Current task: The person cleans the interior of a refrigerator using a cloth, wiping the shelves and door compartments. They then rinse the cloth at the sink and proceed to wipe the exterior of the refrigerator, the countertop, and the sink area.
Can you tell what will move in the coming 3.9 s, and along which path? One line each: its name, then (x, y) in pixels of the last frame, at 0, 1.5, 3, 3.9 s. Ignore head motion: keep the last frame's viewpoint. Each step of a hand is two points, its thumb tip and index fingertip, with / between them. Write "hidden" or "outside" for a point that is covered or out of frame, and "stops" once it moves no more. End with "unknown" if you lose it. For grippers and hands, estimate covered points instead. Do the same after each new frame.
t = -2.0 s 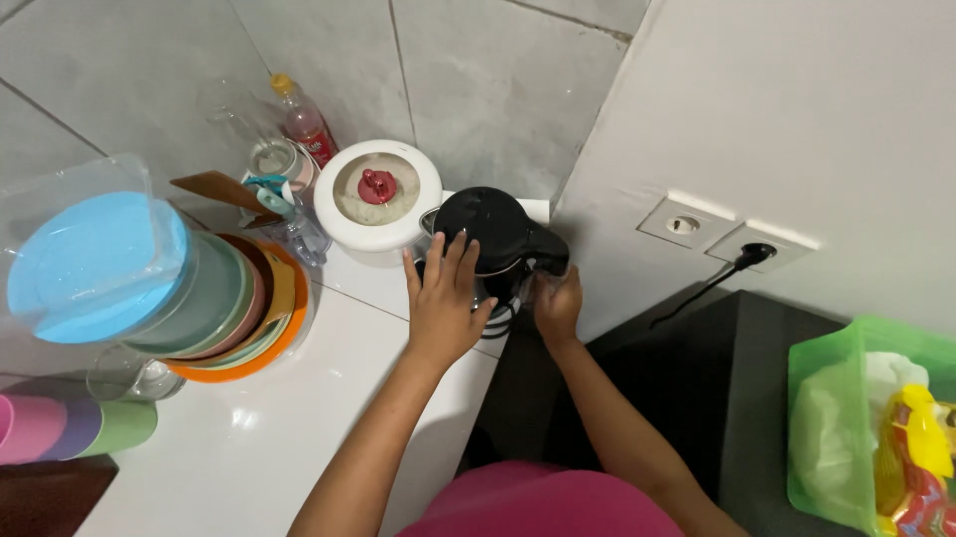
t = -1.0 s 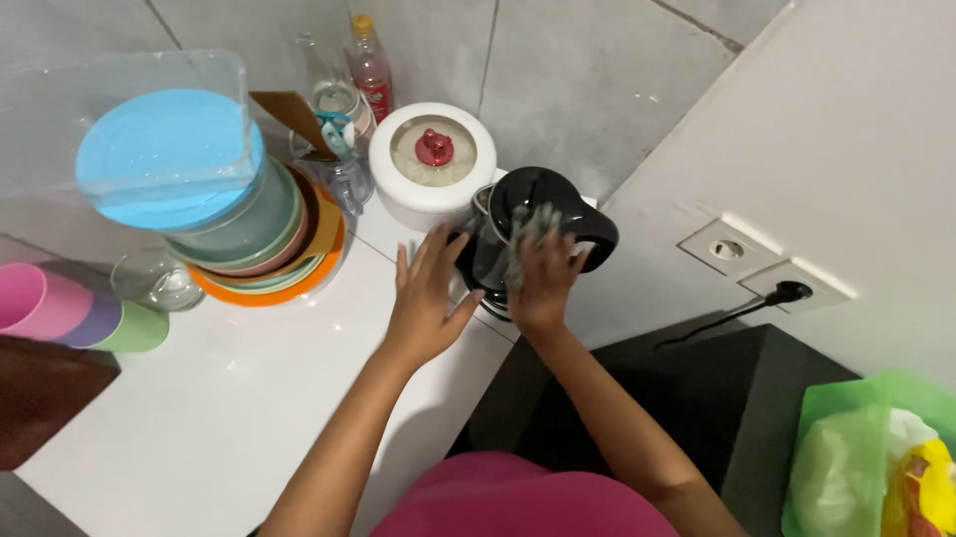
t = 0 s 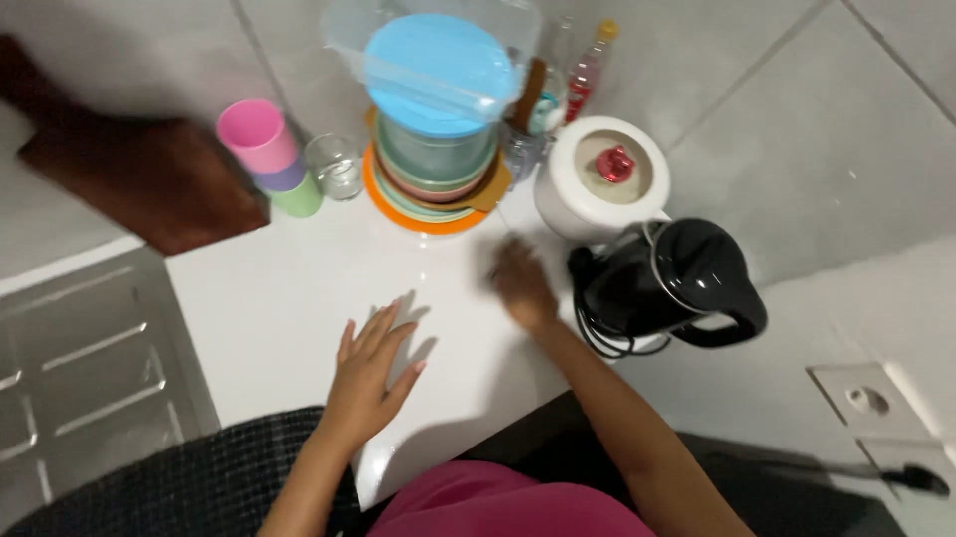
small green and white checked cloth: (503, 265) (129, 461) (442, 380) hidden
left hand: (422, 364)/(414, 323) (277, 534)/(223, 504) (335, 528)/(327, 481) (359, 524)/(353, 478)
right hand: (502, 286)/(501, 258) (163, 462)/(126, 446) (441, 404)/(433, 371) (604, 352)/(606, 343)

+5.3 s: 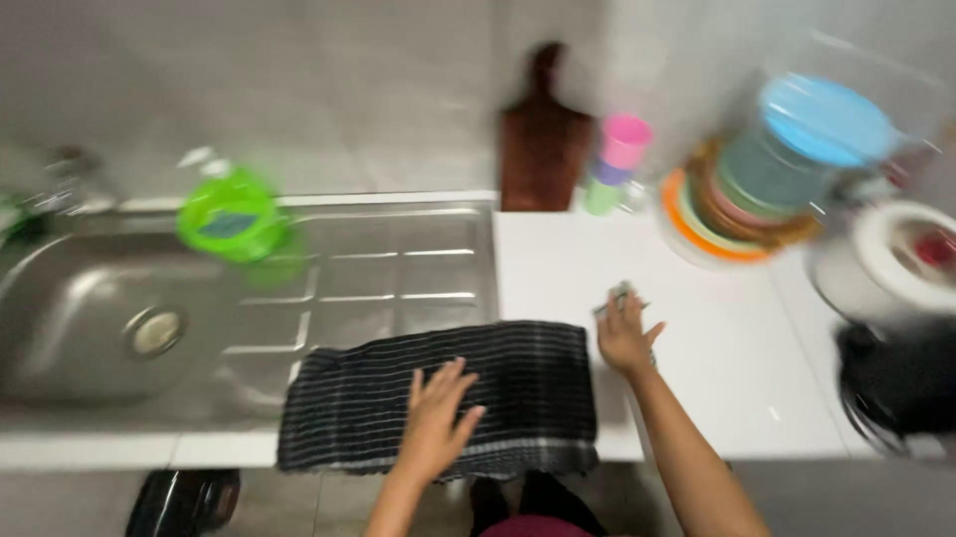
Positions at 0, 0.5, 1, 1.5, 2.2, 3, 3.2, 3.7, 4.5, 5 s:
small green and white checked cloth: (621, 301) (437, 287) (397, 304) (385, 312) (426, 366) stops
black checked towel: (441, 398) (441, 398) (441, 398) (441, 398) (268, 501) (256, 476) (267, 469) (107, 523) (131, 517) (111, 504)
left hand: (477, 406)/(467, 373) (349, 442)/(332, 413) (336, 453)/(316, 426) (271, 460)/(241, 435) (274, 449)/(235, 418) (321, 490)/(309, 469) (383, 508)/(373, 486) (268, 526)/(265, 518) (278, 529)/(263, 500) outside/(123, 522)
right hand: (601, 324)/(613, 299) (449, 299)/(454, 274) (416, 316)/(414, 292) (402, 327)/(401, 303) (397, 475)/(398, 425) (455, 400)/(484, 370) (458, 392)/(475, 378) (266, 390)/(275, 348) (283, 400)/(283, 365) (293, 407)/(286, 379)

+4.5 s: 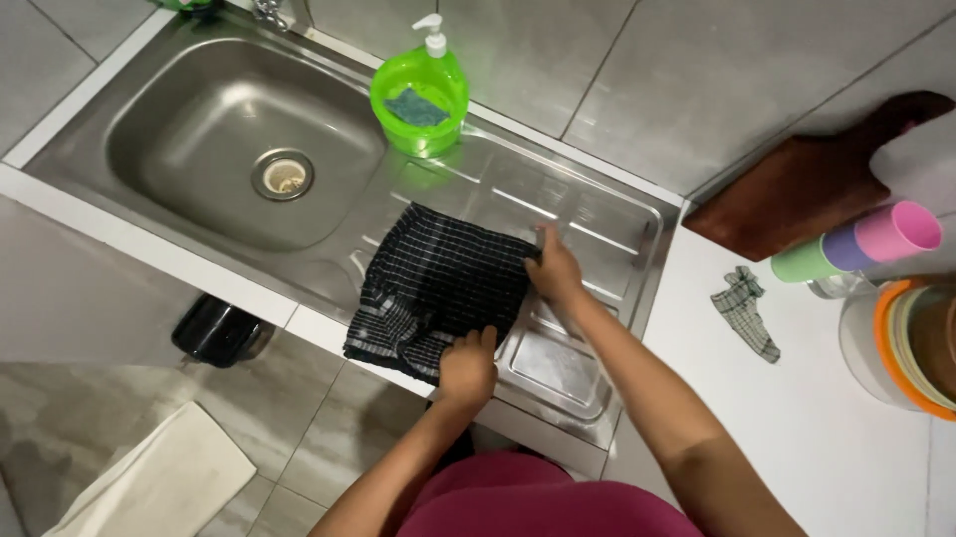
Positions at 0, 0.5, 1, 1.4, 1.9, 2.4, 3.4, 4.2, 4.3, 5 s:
small green and white checked cloth: (744, 312) (744, 312) (763, 341) (851, 396) (907, 493) (902, 524) (772, 481) (789, 525) (796, 512) (796, 512)
black checked towel: (442, 292) (485, 274) (610, 238) (610, 238) (610, 238) (610, 238) (610, 238) (610, 238) (610, 238) (388, 250)
left hand: (493, 364)/(490, 333) (432, 328)/(406, 291) (630, 324)/(634, 297) (839, 390)/(840, 376) outside outside (806, 467)/(833, 447) (719, 468)/(732, 416) (668, 423)/(674, 379) (298, 381)/(280, 357)
right hand: (529, 255)/(543, 223) (564, 268)/(569, 239) (743, 364)/(759, 359) (799, 424)/(835, 415) outside outside (924, 536)/outside (801, 441)/(843, 429) (735, 403)/(766, 379) (356, 265)/(390, 220)

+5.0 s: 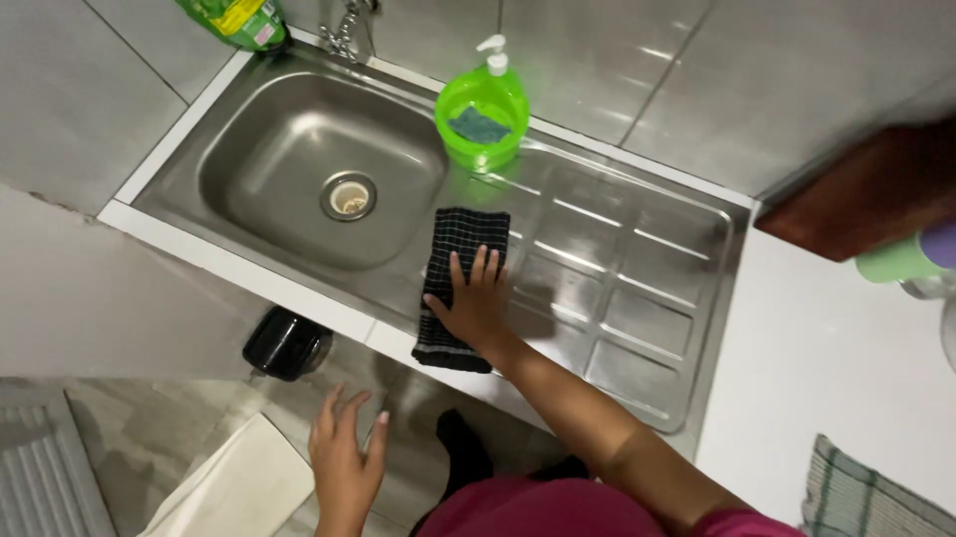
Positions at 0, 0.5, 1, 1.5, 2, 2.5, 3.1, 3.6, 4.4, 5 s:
black checked towel: (463, 288) (554, 361) (636, 306) (864, 364) (891, 410) (800, 410) (672, 385) (517, 477) (176, 133) (62, 228)
left hand: (384, 417)/(367, 394) (416, 398)/(406, 378) (515, 395)/(508, 368) (611, 407)/(601, 376) (654, 448)/(648, 414) (674, 451)/(667, 416) (535, 464)/(529, 433) (329, 519)/(322, 487) (46, 327)/(19, 303) (88, 446)/(55, 433)
right hand: (426, 302)/(455, 257) (528, 384)/(539, 335) (584, 315)/(596, 283) (771, 354)/(798, 327) (776, 399)/(794, 364) (689, 408)/(698, 367) (615, 370)/(649, 336) (542, 490)/(539, 436) (236, 182)/(204, 119) (131, 256)/(83, 210)

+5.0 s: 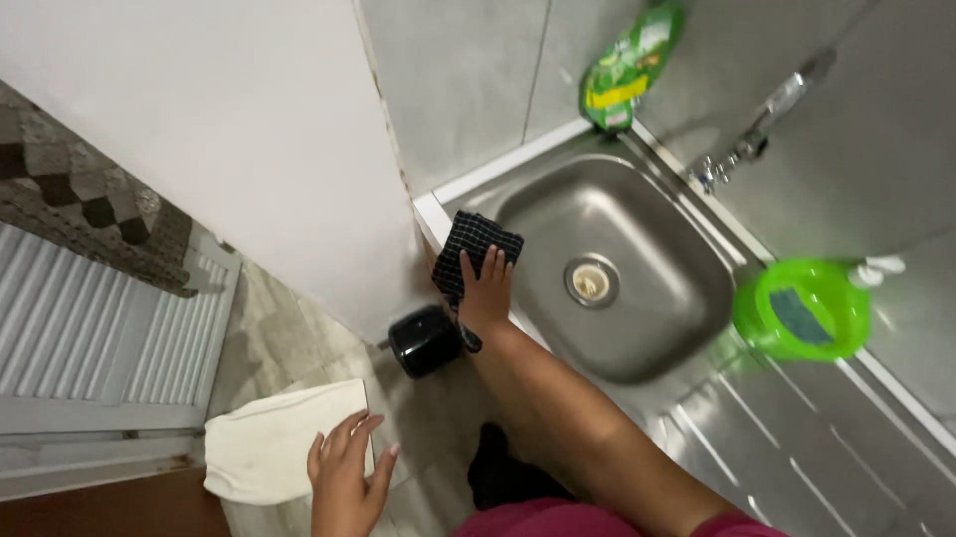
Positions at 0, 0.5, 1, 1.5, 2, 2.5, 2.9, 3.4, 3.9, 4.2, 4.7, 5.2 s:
black checked towel: (474, 265) (455, 294) (631, 431) outside outside outside outside outside outside outside (912, 507) (882, 526)
left hand: (390, 448)/(375, 418) (357, 469)/(339, 437) (503, 504)/(501, 460) outside outside outside outside outside outside outside/(846, 527) (784, 460)/(786, 426) (778, 446)/(791, 413)
right hand: (458, 293)/(462, 247) (435, 333)/(446, 275) (593, 466)/(629, 413) outside outside outside outside outside/(897, 530) outside outside (893, 467)/(952, 465) (845, 487)/(888, 458)

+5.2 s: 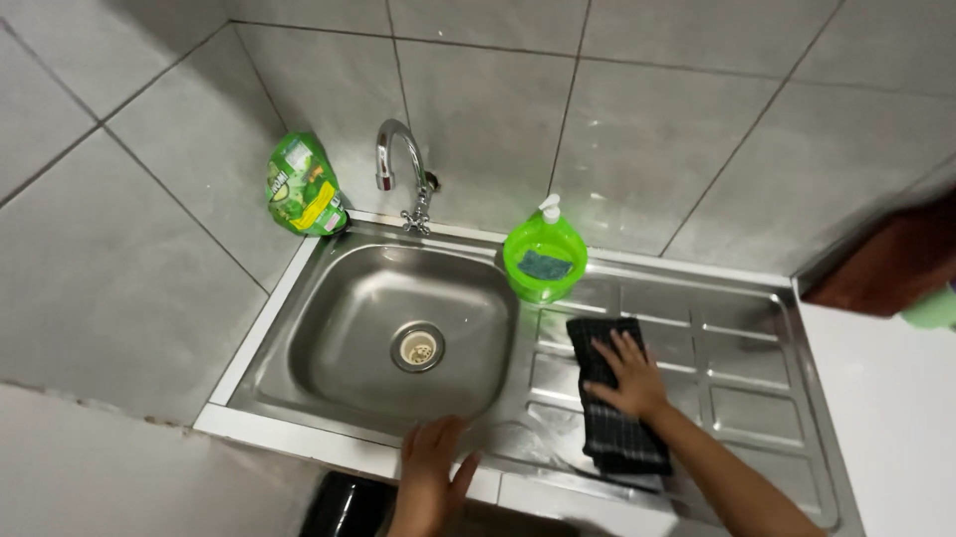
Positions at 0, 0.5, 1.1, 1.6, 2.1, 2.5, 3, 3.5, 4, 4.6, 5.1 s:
black checked towel: (618, 394) (561, 474) (583, 472) (689, 395) (732, 460) (705, 413) (893, 508) (830, 517) outside outside outside
left hand: (473, 454)/(462, 421) (485, 469)/(476, 438) (508, 501)/(495, 466) (521, 507)/(507, 472) (535, 512)/(521, 473) outside/(563, 506) (701, 535)/(689, 495) outside/(790, 524) outside/(831, 534) outside outside
right hand: (583, 387)/(592, 339) (527, 472)/(533, 416) (557, 472)/(555, 423) (668, 376)/(700, 353) (702, 442)/(700, 397) (691, 394)/(710, 367) (875, 482)/(897, 467) (822, 489)/(837, 466) outside outside outside

